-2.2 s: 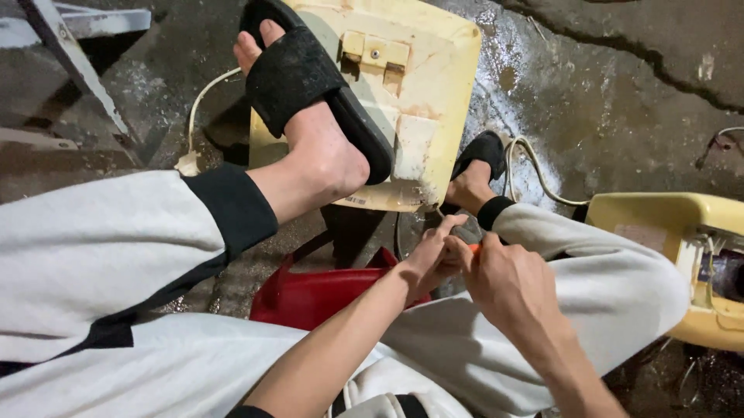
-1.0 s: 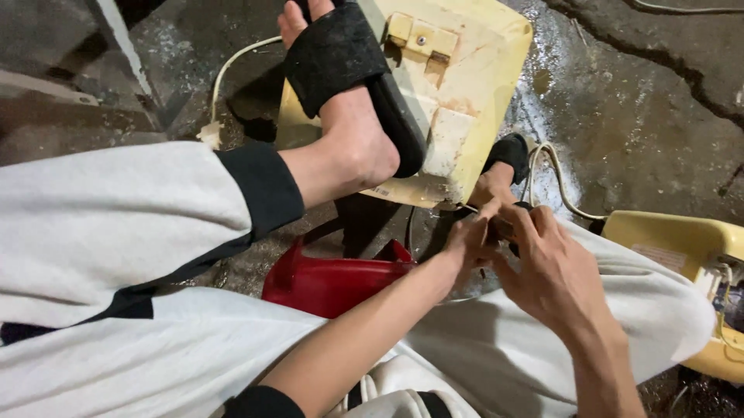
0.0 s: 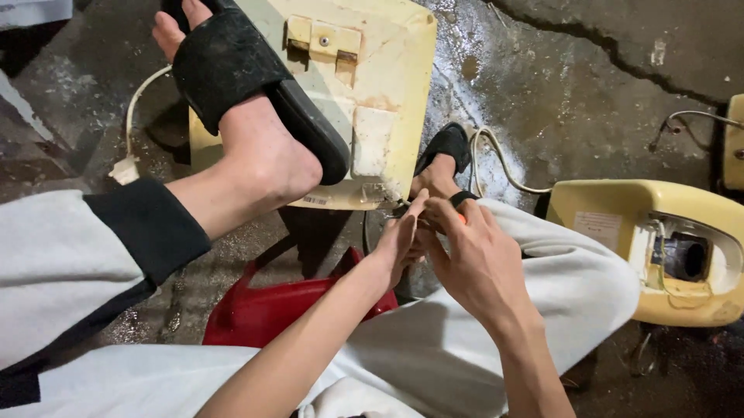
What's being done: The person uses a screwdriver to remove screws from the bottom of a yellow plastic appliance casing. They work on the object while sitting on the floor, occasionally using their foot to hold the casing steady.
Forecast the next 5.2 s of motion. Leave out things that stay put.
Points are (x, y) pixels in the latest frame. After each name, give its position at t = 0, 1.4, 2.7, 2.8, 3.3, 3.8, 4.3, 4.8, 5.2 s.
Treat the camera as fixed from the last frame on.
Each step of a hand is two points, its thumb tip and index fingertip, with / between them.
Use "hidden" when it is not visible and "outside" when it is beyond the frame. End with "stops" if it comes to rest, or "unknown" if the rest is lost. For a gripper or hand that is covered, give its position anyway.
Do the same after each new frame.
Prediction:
orange and grey screwdriver: (442, 216) (420, 191) (455, 174) (456, 178) (452, 197) (444, 198) (459, 193) (458, 178) (457, 178)
left hand: (426, 187)/(421, 235) (412, 191)/(427, 168) (384, 123)/(393, 116) (368, 112)/(379, 112) (417, 185)/(423, 185) (428, 204)/(440, 162) (444, 189)/(454, 178) (434, 192)/(450, 168) (439, 189)/(448, 173)
right hand: (428, 230)/(428, 213) (448, 183)/(419, 222) (458, 168)/(485, 171) (463, 175)/(483, 176) (447, 201)/(463, 189) (445, 205)/(456, 188) (449, 196)/(459, 177) (452, 185)/(474, 167) (449, 186)/(464, 165)

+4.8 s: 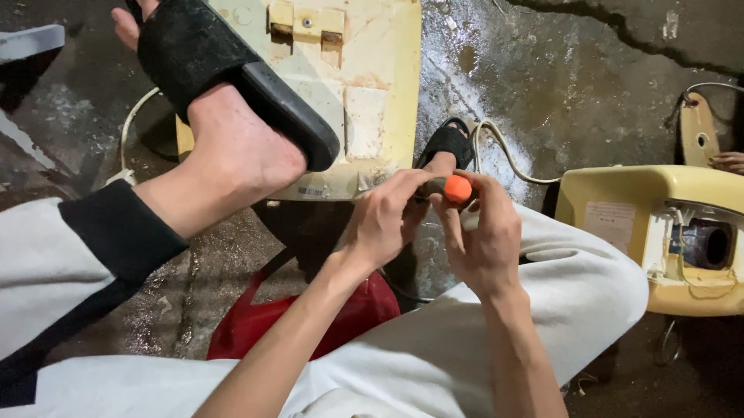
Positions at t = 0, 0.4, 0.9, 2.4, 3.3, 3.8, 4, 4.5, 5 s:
orange and grey screwdriver: (444, 189) (442, 190) (442, 207) hidden (432, 231) (419, 225) (432, 226) (418, 209) (433, 248)
left hand: (421, 204)/(436, 178) (426, 201)/(435, 183) (424, 207)/(437, 193) (415, 223)/(425, 208) (414, 215)/(429, 233) (415, 228)/(426, 226) (415, 226)/(429, 233) (428, 214)/(415, 236) (434, 226)/(423, 262)
right hand: (437, 198)/(459, 177) (434, 199)/(448, 176) (430, 210)/(446, 195) (432, 221)/(426, 205) (425, 233)/(460, 261) (398, 250)/(430, 207) (420, 210)/(464, 227) (429, 216)/(436, 209) (421, 260)/(450, 243)

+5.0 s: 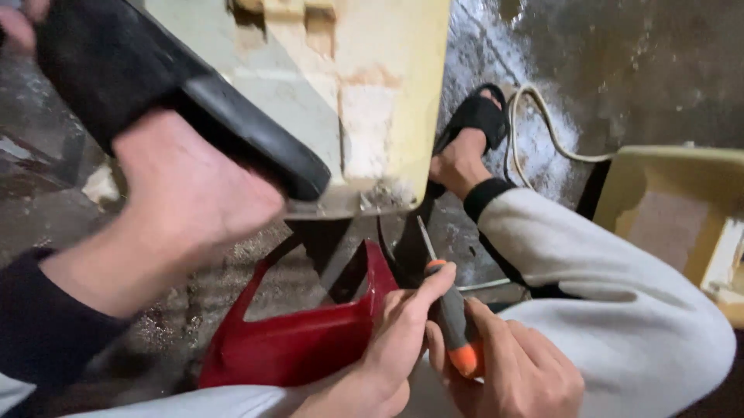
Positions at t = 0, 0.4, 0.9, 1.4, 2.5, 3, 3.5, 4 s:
orange and grey screwdriver: (448, 304) (450, 301) (448, 281) (443, 256) (430, 244) (472, 199) (469, 173) (437, 187)
left hand: (451, 266)/(434, 319) (452, 263)/(426, 321) (447, 244)/(439, 297) (431, 235)/(450, 234) (415, 237)/(444, 293) (438, 265)/(465, 294) (404, 204)/(410, 171) (436, 195)/(449, 189)
right hand: (431, 327)/(471, 302) (440, 324)/(476, 296) (435, 303)/(463, 279) (434, 275)/(465, 275) (415, 252)/(472, 274) (479, 185)/(521, 236) (465, 183)/(505, 178) (412, 233)/(443, 145)

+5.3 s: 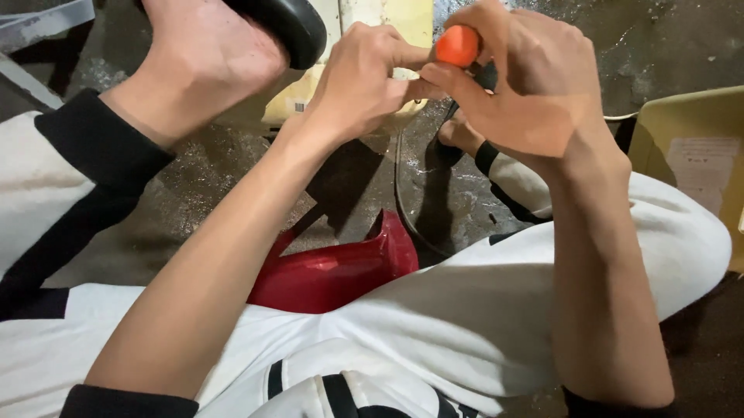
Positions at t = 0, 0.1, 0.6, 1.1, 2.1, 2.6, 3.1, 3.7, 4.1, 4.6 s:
orange and grey screwdriver: (451, 52) (445, 44) (443, 51) (439, 57) (454, 59) (465, 67) (474, 74) (447, 13) (465, 33) (463, 34)
left hand: (447, 85)/(441, 74) (447, 87)/(445, 60) (449, 86)/(426, 65) (426, 97)/(413, 93) (436, 107)/(416, 61) outside (482, 25)/outside (480, 38)/(465, 3) (462, 71)/(457, 35) (457, 74)/(457, 24)
right hand: (436, 67)/(460, 42) (433, 58)/(449, 26) (443, 64)/(445, 26) (455, 85)/(421, 57) outside/(450, 71) (479, 30)/outside outside outside (461, 33)/(466, 3) (454, 37)/(473, 10)

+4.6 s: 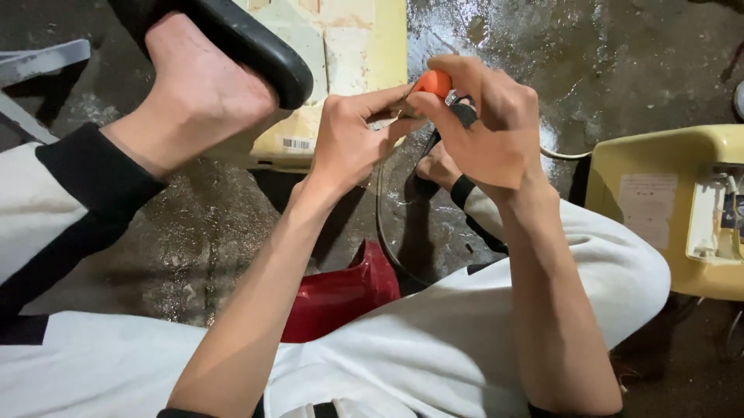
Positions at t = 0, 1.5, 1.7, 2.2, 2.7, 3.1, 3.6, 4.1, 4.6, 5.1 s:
orange and grey screwdriver: (425, 92) (419, 94) (424, 91) (432, 103) (450, 188) (441, 207) (480, 279) (478, 292) (457, 290) (449, 308)
left hand: (422, 123)/(420, 83) (406, 120)/(392, 113) (413, 128)/(415, 115) (426, 141)/(439, 120) (449, 291)/(452, 279) (435, 263)/(445, 268) (438, 265)/(446, 277) (431, 255)/(439, 269) (429, 258)/(436, 269) (412, 252)/(424, 258)
right hand: (417, 95)/(431, 74) (391, 106)/(425, 71) (401, 93)/(430, 79) (418, 93)/(438, 79) (445, 204)/(481, 180) (457, 241)/(479, 210) (443, 153)/(453, 135) (456, 176)/(455, 175) (443, 184)/(440, 180) (476, 167)/(461, 168)

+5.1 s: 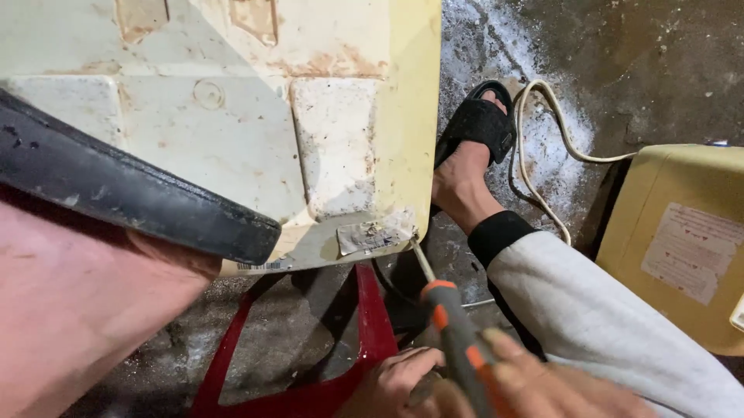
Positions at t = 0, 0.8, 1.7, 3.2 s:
orange and grey screwdriver: (451, 325) (489, 293) (449, 323) (456, 264)
left hand: (438, 381)/(451, 377) (459, 370)/(463, 360) (368, 321)/(473, 213) (437, 287)/(468, 289)
right hand: (490, 159)/(470, 157) (460, 122)/(468, 115) (425, 363)/(428, 324) (511, 279)/(481, 236)

